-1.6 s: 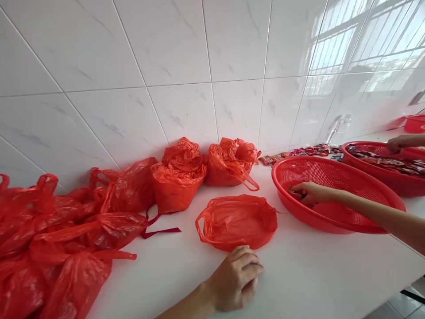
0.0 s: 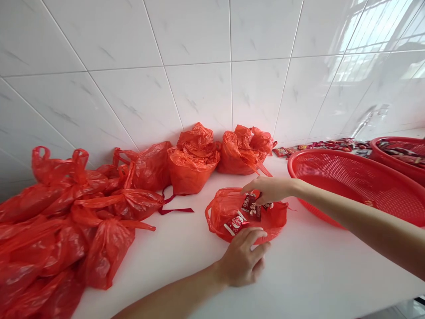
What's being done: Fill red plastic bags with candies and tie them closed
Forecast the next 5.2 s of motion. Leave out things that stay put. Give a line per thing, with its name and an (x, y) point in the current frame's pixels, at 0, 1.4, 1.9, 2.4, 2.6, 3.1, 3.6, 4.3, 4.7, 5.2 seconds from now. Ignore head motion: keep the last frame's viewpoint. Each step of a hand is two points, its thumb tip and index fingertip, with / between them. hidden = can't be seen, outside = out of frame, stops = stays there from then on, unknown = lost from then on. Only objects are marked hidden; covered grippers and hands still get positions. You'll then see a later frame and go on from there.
dark red candy with round white label: (256, 211) (253, 217) (253, 217) (253, 217) (253, 215) (252, 213) (258, 204) (250, 204) (249, 202) (252, 208)
red candy with gold lettering: hidden hidden hidden (262, 202) (254, 223) stops
left hand: (260, 254)/(272, 247) (260, 255)/(273, 245) (260, 256)/(273, 247) (263, 259)/(275, 249) (264, 259)/(276, 250) (263, 258)/(275, 249) (266, 255)/(271, 234) (248, 206)/(250, 209) (245, 203)/(246, 209) (245, 204)/(245, 204)
right hand: (257, 203)/(240, 198) (362, 208)/(366, 204) (321, 193)/(316, 193) (260, 201)/(249, 188) (257, 210)/(243, 206) (251, 213)/(244, 200) (256, 201)/(254, 193) (254, 206)/(255, 205) (255, 207)/(259, 208) (258, 205)/(255, 200)

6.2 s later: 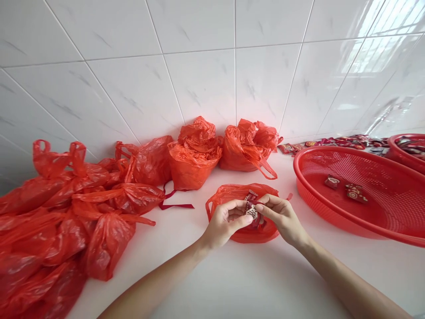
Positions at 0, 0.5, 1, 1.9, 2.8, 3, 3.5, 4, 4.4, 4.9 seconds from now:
left hand: (254, 216)/(256, 209) (249, 208)/(247, 209) (246, 204)/(246, 212) (247, 206)/(243, 219) (249, 207)/(247, 221) (249, 205)/(247, 221) (247, 205)/(242, 223) (249, 207)/(252, 216) (247, 208)/(242, 221) (250, 211)/(241, 224)
right hand: (257, 205)/(257, 211) (249, 214)/(252, 219) (251, 216)/(253, 222) (253, 218)/(255, 226) (252, 225)/(257, 233) (252, 222)/(256, 229) (254, 213)/(258, 227) (256, 208)/(258, 223) (252, 216)/(255, 226) (253, 219)/(251, 225)

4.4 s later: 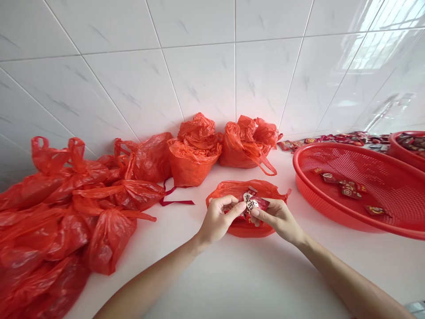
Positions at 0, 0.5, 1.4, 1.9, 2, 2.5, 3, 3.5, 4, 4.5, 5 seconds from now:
left hand: (247, 203)/(242, 215) (250, 206)/(241, 219) (252, 208)/(249, 221) (251, 205)/(249, 215) (252, 207)/(250, 216) (252, 206)/(254, 204) (251, 204)/(250, 211) (249, 202)/(248, 211) (245, 198)/(250, 198) (248, 200)/(252, 206) (247, 199)/(247, 210)
right hand: (252, 210)/(255, 220) (253, 214)/(251, 220) (249, 219)/(253, 225) (252, 205)/(252, 209) (254, 202)/(255, 209) (251, 209)/(251, 210) (251, 206)/(253, 211) (250, 210)/(251, 215) (253, 207)/(254, 213) (254, 210)/(256, 215) (252, 211)/(253, 216)

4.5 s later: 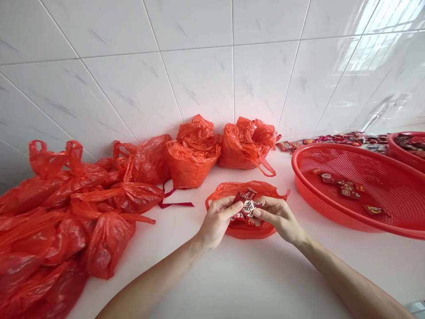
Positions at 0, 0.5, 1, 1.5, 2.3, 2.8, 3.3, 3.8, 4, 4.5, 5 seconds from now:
thin red plastic bag: (246, 210) (246, 210) (246, 210) (249, 210) (242, 171) (238, 197) (236, 198) (233, 213) (234, 224) (213, 208) (205, 201)
left hand: (247, 201)/(251, 207) (246, 200)/(246, 212) (230, 200)/(233, 196) (218, 209)/(222, 205) (188, 119)/(192, 114) (241, 142)/(241, 128) (238, 126)/(234, 130) (225, 138)/(223, 140) (226, 137)/(223, 141) (208, 138)/(209, 143) (192, 143)/(191, 154)
right hand: (253, 211)/(255, 216) (251, 213)/(252, 218) (253, 204)/(252, 200) (272, 201)/(268, 180) (286, 125)/(290, 125) (250, 132)/(259, 137) (246, 191)/(232, 165) (245, 196)/(235, 182) (253, 171)/(243, 166) (233, 199)/(235, 191) (223, 181)/(229, 188)

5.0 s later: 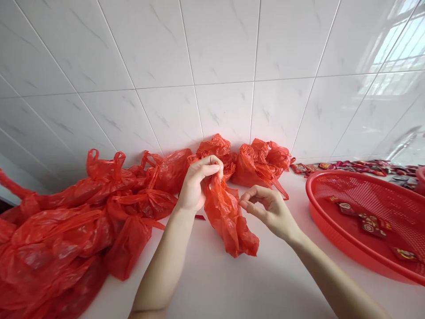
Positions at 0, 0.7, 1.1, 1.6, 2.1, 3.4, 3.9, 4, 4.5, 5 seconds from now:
thin red plastic bag: (229, 220) (231, 209) (234, 210) (235, 210) (235, 212) (235, 214) (236, 214) (236, 214) (238, 217) (243, 215)
left hand: (220, 167)/(217, 176) (224, 169)/(217, 158) (243, 199)/(234, 203) (239, 195)/(235, 197) (238, 196)/(233, 193) (239, 194)/(241, 196) (241, 188)/(242, 189) (241, 186)/(242, 188) (236, 178)/(237, 172) (249, 181)/(251, 183)
right hand: (241, 201)/(245, 207) (242, 196)/(241, 206) (250, 188)/(250, 201) (260, 179)/(260, 186) (245, 204)/(241, 195) (238, 210)/(242, 207) (238, 201)/(239, 198) (242, 196)/(245, 205) (245, 192)/(246, 197) (255, 182)/(255, 191)

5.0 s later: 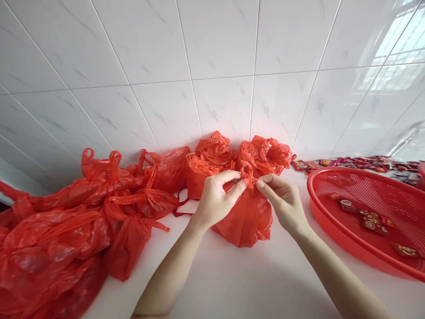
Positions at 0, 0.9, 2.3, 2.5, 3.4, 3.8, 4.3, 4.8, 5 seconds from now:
thin red plastic bag: (244, 215) (245, 217) (247, 215) (247, 218) (249, 216) (250, 208) (260, 196) (266, 198) (265, 200)
left hand: (250, 180)/(252, 182) (253, 180)/(249, 176) (241, 168)/(246, 175) (257, 182)/(253, 173) (257, 181)/(254, 186) (235, 170)/(227, 173) (225, 168)/(223, 158) (243, 190)/(237, 179) (245, 192)/(243, 183)
right hand: (256, 181)/(256, 190) (253, 186)/(255, 183) (262, 182)/(261, 188) (261, 184)/(260, 188) (264, 179)/(264, 183) (280, 167)/(281, 172) (302, 156)/(307, 160) (301, 158)/(307, 156) (283, 174)/(283, 169)

